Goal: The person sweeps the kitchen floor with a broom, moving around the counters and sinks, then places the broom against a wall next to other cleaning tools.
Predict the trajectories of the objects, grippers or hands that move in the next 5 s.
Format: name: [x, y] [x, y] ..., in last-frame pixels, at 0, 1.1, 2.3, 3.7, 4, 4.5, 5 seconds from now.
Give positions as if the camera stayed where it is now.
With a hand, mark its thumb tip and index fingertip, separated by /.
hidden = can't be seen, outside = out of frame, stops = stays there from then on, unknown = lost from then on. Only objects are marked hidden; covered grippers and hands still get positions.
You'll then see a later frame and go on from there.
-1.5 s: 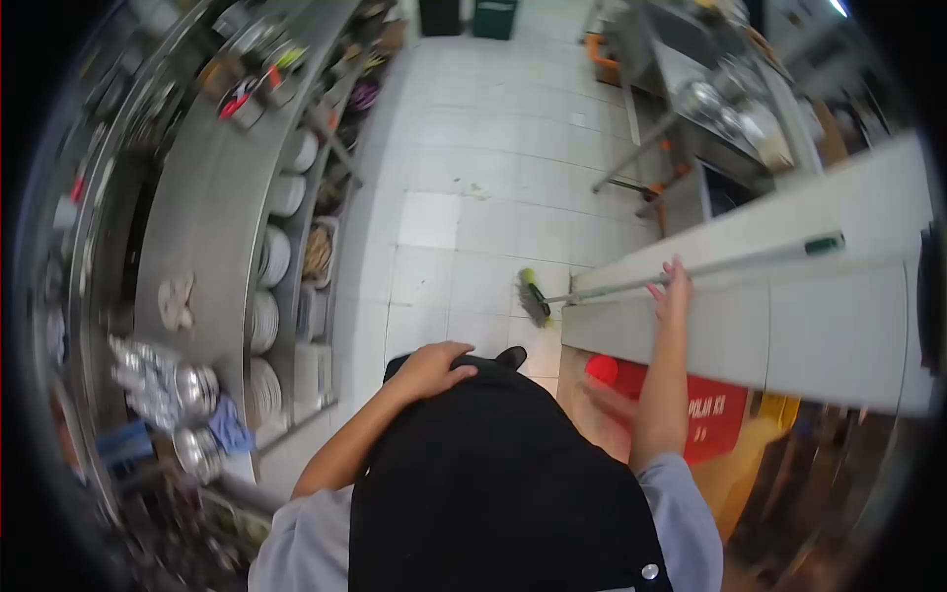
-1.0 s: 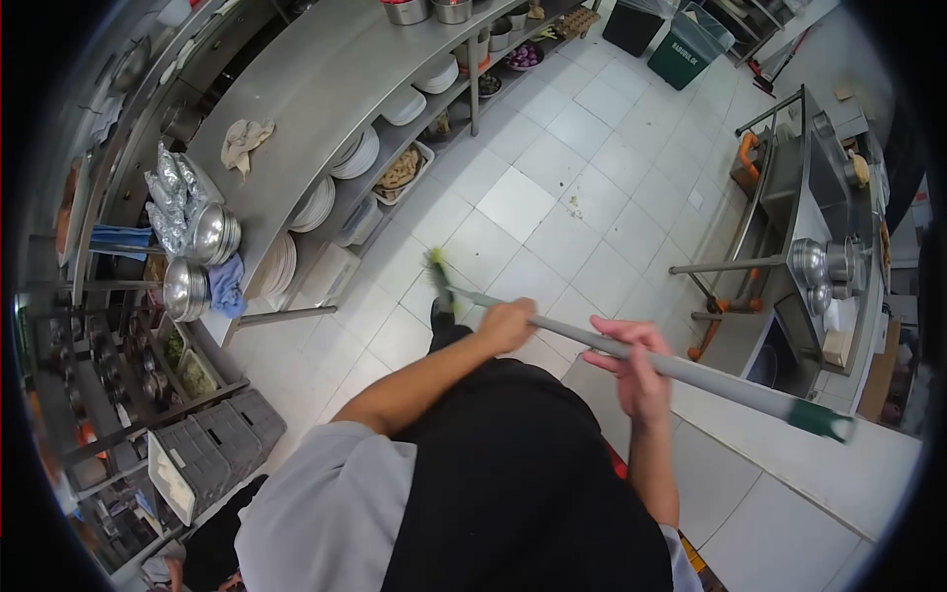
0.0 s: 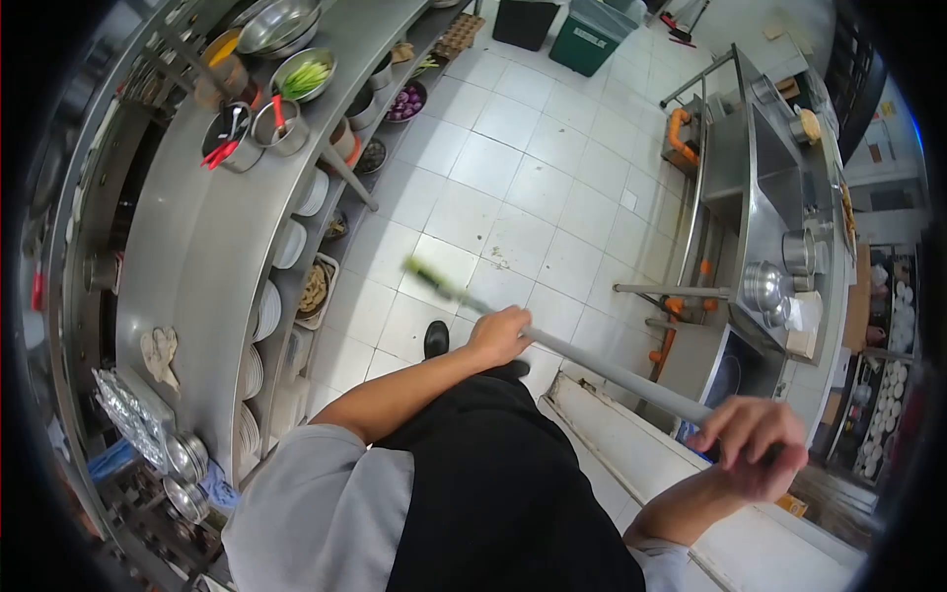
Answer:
green-bristled broom with gray handle: [536, 334] [657, 299] [671, 353] [735, 331] [746, 374] [668, 434] [648, 410]
left hand: [538, 331]/[521, 329] [621, 302]/[613, 299] [617, 354]/[615, 345] [692, 355]/[689, 347] [696, 385]/[696, 377] [637, 412]/[641, 414] [626, 391]/[627, 396]
right hand: [796, 440]/[739, 448] [802, 435]/[787, 420] [763, 471]/[732, 465] [799, 330]/[788, 344] [815, 450]/[794, 438] [650, 525]/[647, 508] [602, 476]/[610, 455]

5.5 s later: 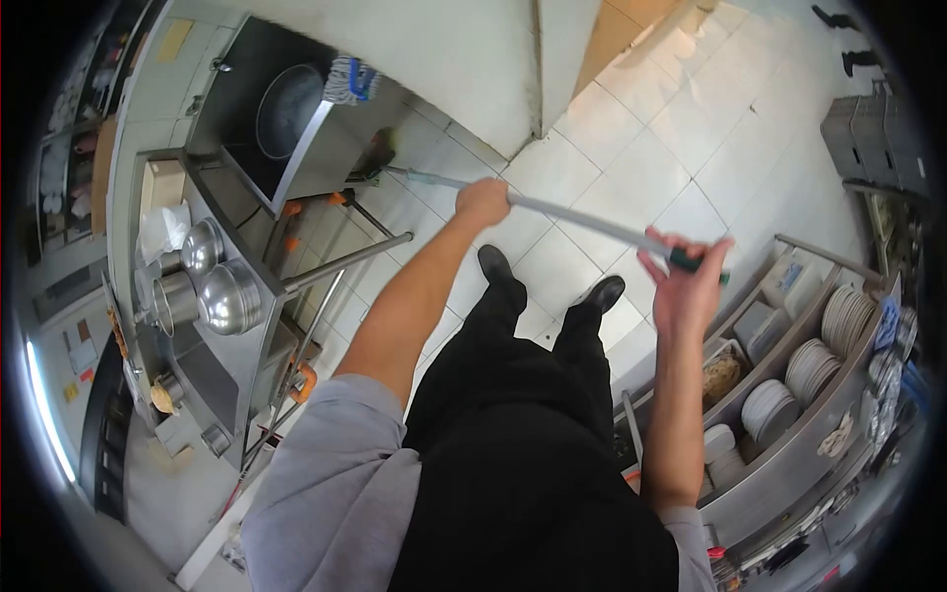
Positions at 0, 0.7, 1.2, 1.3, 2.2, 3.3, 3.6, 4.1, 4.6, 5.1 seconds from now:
green-bristled broom with gray handle: [518, 200] [543, 161] [560, 151] [550, 159] [492, 172] [502, 177] [498, 183] [474, 188] [505, 176] [548, 186]
left hand: [503, 201]/[499, 198] [515, 149]/[505, 158] [546, 160]/[533, 156] [539, 167]/[527, 162] [473, 165]/[464, 170] [481, 171]/[470, 177] [473, 177]/[463, 180] [456, 182]/[446, 184] [482, 169]/[471, 174] [539, 176]/[528, 177]
right hand: [727, 241]/[691, 255] [698, 151]/[681, 174] [748, 160]/[729, 170] [724, 163]/[708, 171] [613, 177]/[602, 186] [616, 200]/[600, 211] [611, 207]/[593, 220] [580, 212]/[566, 232] [639, 186]/[625, 215] [728, 276]/[693, 291]

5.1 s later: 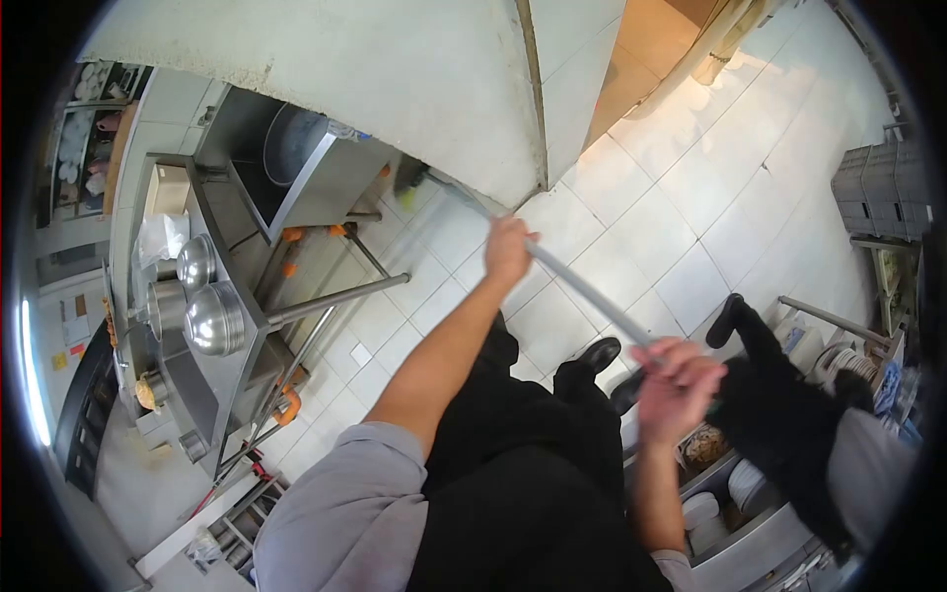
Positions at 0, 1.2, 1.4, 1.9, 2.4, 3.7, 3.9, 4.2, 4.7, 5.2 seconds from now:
green-bristled broom with gray handle: [539, 252] [376, 263] [374, 287] [329, 291] [381, 407] [278, 539] [275, 537] [336, 539] [384, 566] [438, 483]
left hand: [536, 235]/[524, 235] [409, 242]/[401, 254] [414, 267]/[404, 276] [384, 260]/[379, 269] [478, 299]/[463, 314] [305, 469]/[314, 474] [293, 467]/[300, 469] [350, 463]/[349, 464] [415, 538]/[421, 524] [523, 572]/[526, 557]
right hand: [720, 369]/[680, 383] [465, 247]/[458, 298] [458, 310]/[448, 354] [291, 322]/[314, 359] unknown

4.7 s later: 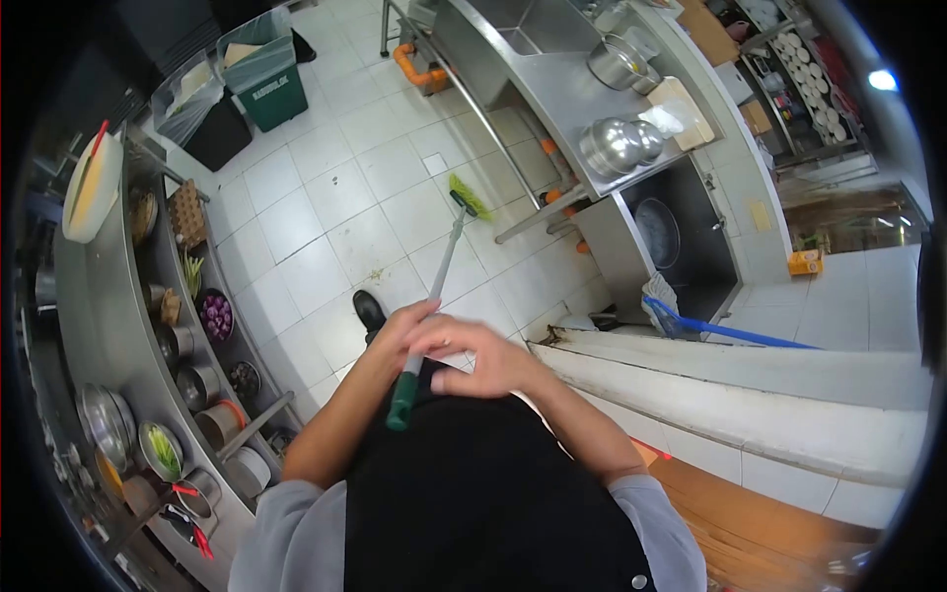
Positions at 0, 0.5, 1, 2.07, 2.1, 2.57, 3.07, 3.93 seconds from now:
green-bristled broom with gray handle: [438, 284] [383, 274] [439, 214] [455, 194] [457, 199] [407, 212] [477, 195] [470, 194]
left hand: [434, 306]/[444, 313] [316, 387]/[319, 380] [390, 249]/[387, 260] [390, 245]/[380, 255] [401, 237]/[392, 246] [352, 275]/[348, 285] [437, 216]/[437, 216] [423, 216]/[426, 211]
right hand: [437, 369]/[424, 343] [369, 298]/[373, 307] [448, 211]/[451, 217] [450, 208]/[449, 217] [459, 204]/[458, 213] [391, 235]/[402, 238] [491, 201]/[491, 208] [485, 195]/[484, 197]

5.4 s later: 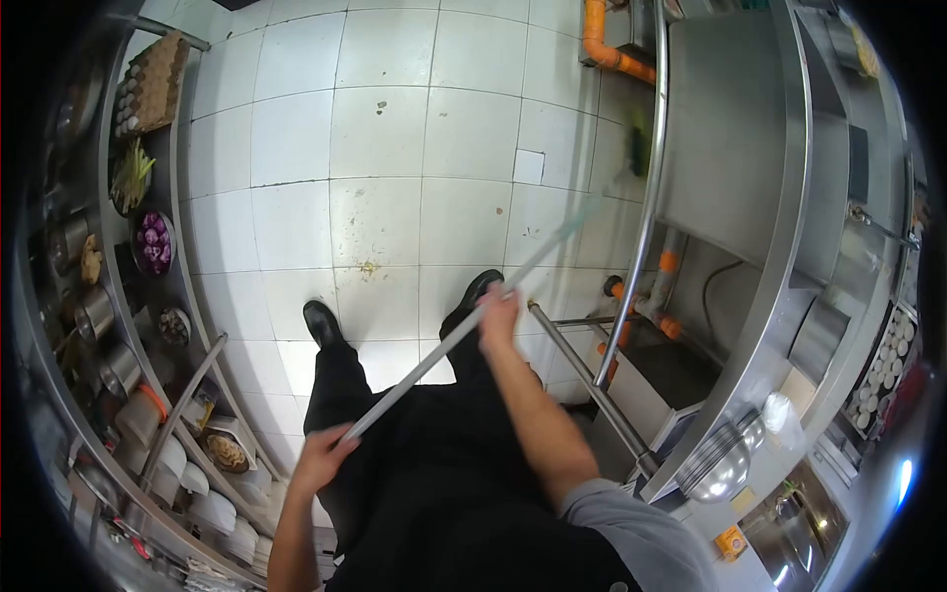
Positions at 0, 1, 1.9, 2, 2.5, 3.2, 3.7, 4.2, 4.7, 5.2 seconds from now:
green-bristled broom with gray handle: [507, 286] [425, 330] outside hidden [749, 523] outside outside [632, 579] outside outside
left hand: [361, 437]/[360, 425] [314, 531]/[320, 512] unknown
right hand: [498, 280]/[499, 284] [409, 328]/[445, 304] outside unknown

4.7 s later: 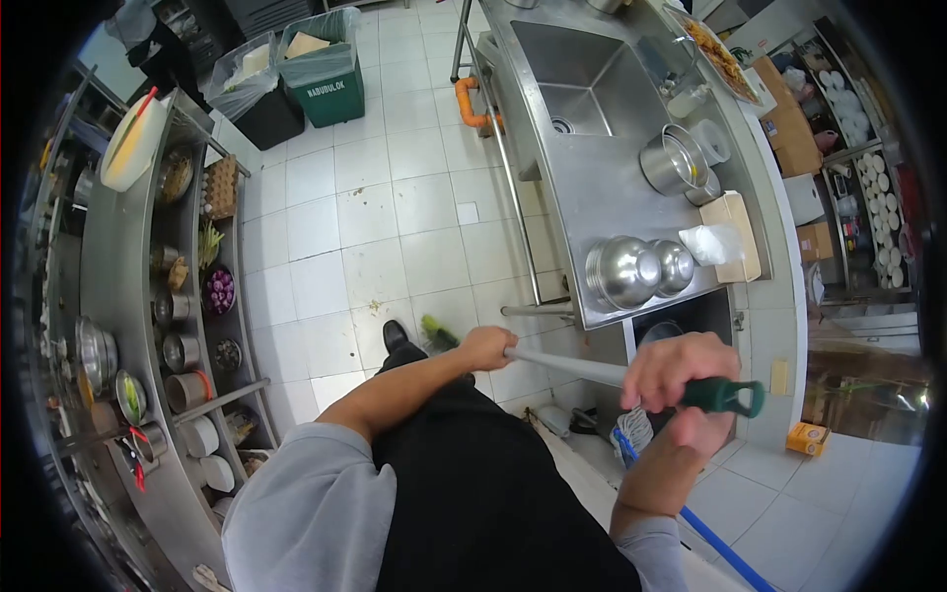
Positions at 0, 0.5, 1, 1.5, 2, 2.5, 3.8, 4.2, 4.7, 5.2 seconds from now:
green-bristled broom with gray handle: [519, 354] [462, 228] [348, 375] [360, 259] [435, 284] [392, 230] [270, 436] [217, 343] [210, 308] [207, 349]
left hand: [508, 355]/[506, 346] [482, 241]/[475, 240] [375, 392]/[366, 395] [396, 254]/[392, 261] [463, 302]/[455, 298] [424, 239]/[416, 254] [325, 437]/[320, 445] [265, 336]/[266, 341] [255, 314]/[255, 326] [247, 351]/[247, 359]
right hand: [671, 455]/[668, 414] [567, 333]/[602, 321] [371, 276]/[381, 294] [332, 232]/[402, 234] [532, 80]/[548, 155] [601, 5]/[540, 90] [188, 367]/[201, 372] [154, 289]/[165, 285] [169, 169]/[176, 178] [170, 284]/[180, 288]

